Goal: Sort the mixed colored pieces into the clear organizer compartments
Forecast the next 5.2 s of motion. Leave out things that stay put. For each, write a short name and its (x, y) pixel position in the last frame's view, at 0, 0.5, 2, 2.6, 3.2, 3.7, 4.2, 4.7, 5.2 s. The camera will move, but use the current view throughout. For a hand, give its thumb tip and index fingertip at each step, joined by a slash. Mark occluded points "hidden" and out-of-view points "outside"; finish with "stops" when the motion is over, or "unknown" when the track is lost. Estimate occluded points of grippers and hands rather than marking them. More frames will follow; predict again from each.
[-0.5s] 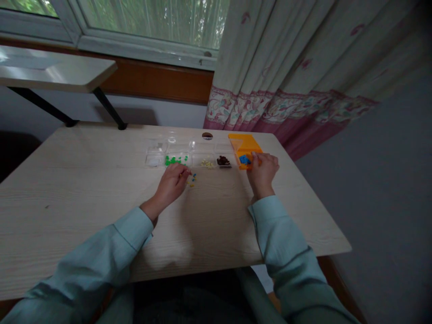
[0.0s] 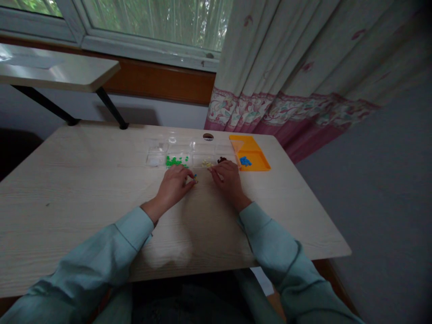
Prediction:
left hand: (195, 181)/(193, 177) (191, 176)/(192, 177) (195, 182)/(191, 176) (187, 173)/(183, 174) (186, 171)/(183, 175) (192, 180)/(192, 175) (192, 178)/(190, 179) (196, 175)/(194, 174) (195, 175)/(194, 171)
right hand: (211, 170)/(209, 171) (210, 171)/(208, 172) (209, 172)/(207, 173) (210, 173)/(207, 174) (211, 172)/(208, 173) (210, 172)/(208, 173) (210, 172)/(207, 173) (201, 179)/(196, 174) (198, 182)/(195, 181)

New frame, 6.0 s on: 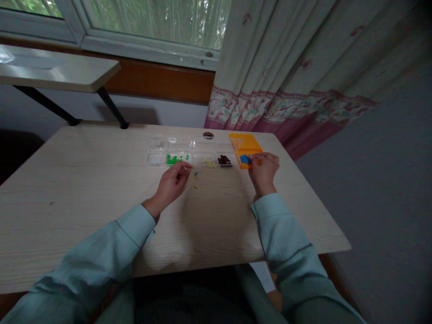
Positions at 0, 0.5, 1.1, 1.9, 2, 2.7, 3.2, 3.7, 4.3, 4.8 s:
small blue piece: (196, 174) (196, 174) (195, 174) (192, 172) (191, 171) (197, 173) (250, 157) hidden hidden hidden
left hand: (188, 170)/(191, 169) (186, 170)/(190, 168) (191, 178)/(196, 172) (190, 172)/(191, 173) (190, 171)/(189, 173) (191, 171)/(187, 179) (190, 171)/(186, 180) (175, 173)/(178, 173) (174, 174)/(176, 171) (181, 180)/(184, 179)
right hand: (254, 155)/(252, 157) (253, 157)/(250, 158) (251, 156)/(249, 157) (209, 170)/(206, 169) (197, 178)/(194, 172) (201, 176)/(198, 176) (252, 156)/(250, 158) (218, 167)/(214, 164) (196, 185)/(197, 176) (198, 180)/(196, 180)

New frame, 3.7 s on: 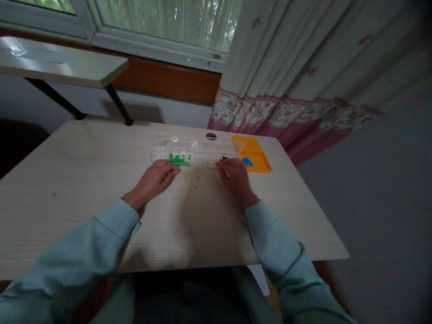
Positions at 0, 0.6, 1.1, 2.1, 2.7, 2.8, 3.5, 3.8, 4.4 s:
left hand: (178, 171)/(180, 171) (176, 173)/(178, 170) (183, 179)/(185, 178) (185, 185)/(187, 182) stops
right hand: (220, 168)/(216, 165) (197, 185)/(199, 176) (199, 180)/(198, 180) (196, 183)/(193, 181) (196, 183)/(193, 181) (196, 184)/(193, 181) (198, 181)/(193, 181) (197, 181)/(192, 178) (194, 183)/(191, 182)

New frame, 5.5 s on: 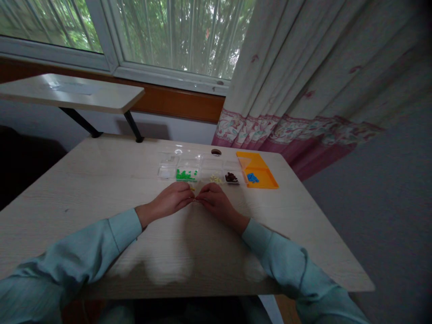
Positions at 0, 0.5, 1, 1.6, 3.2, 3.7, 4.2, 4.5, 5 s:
small yellow piece: (194, 199) (186, 186) (171, 172) hidden hidden hidden hidden hidden hidden
left hand: (194, 201)/(192, 200) (185, 189)/(185, 188) (169, 172)/(171, 170) (178, 186)/(183, 183) unknown
right hand: (198, 201)/(195, 201) (206, 192)/(201, 190) (209, 190)/(202, 187) (204, 197)/(205, 196) unknown

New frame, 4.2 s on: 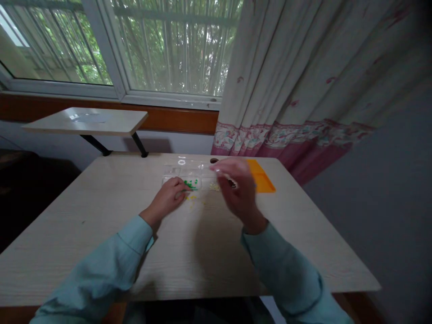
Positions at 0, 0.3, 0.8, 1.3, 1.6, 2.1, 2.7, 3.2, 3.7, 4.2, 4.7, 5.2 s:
small yellow piece: hidden hidden hidden hidden (189, 197) (189, 197) (187, 194) (174, 183) (169, 179) hidden hidden hidden
left hand: (187, 193)/(191, 190) (184, 198)/(189, 196) (185, 198)/(187, 198) (186, 198)/(186, 198) (186, 197)/(186, 198) (186, 195)/(185, 197) (185, 194)/(184, 196) (172, 184)/(173, 184) (167, 183)/(168, 179) (167, 185)/(165, 173) (166, 184)/(164, 172) (190, 194)/(193, 192)

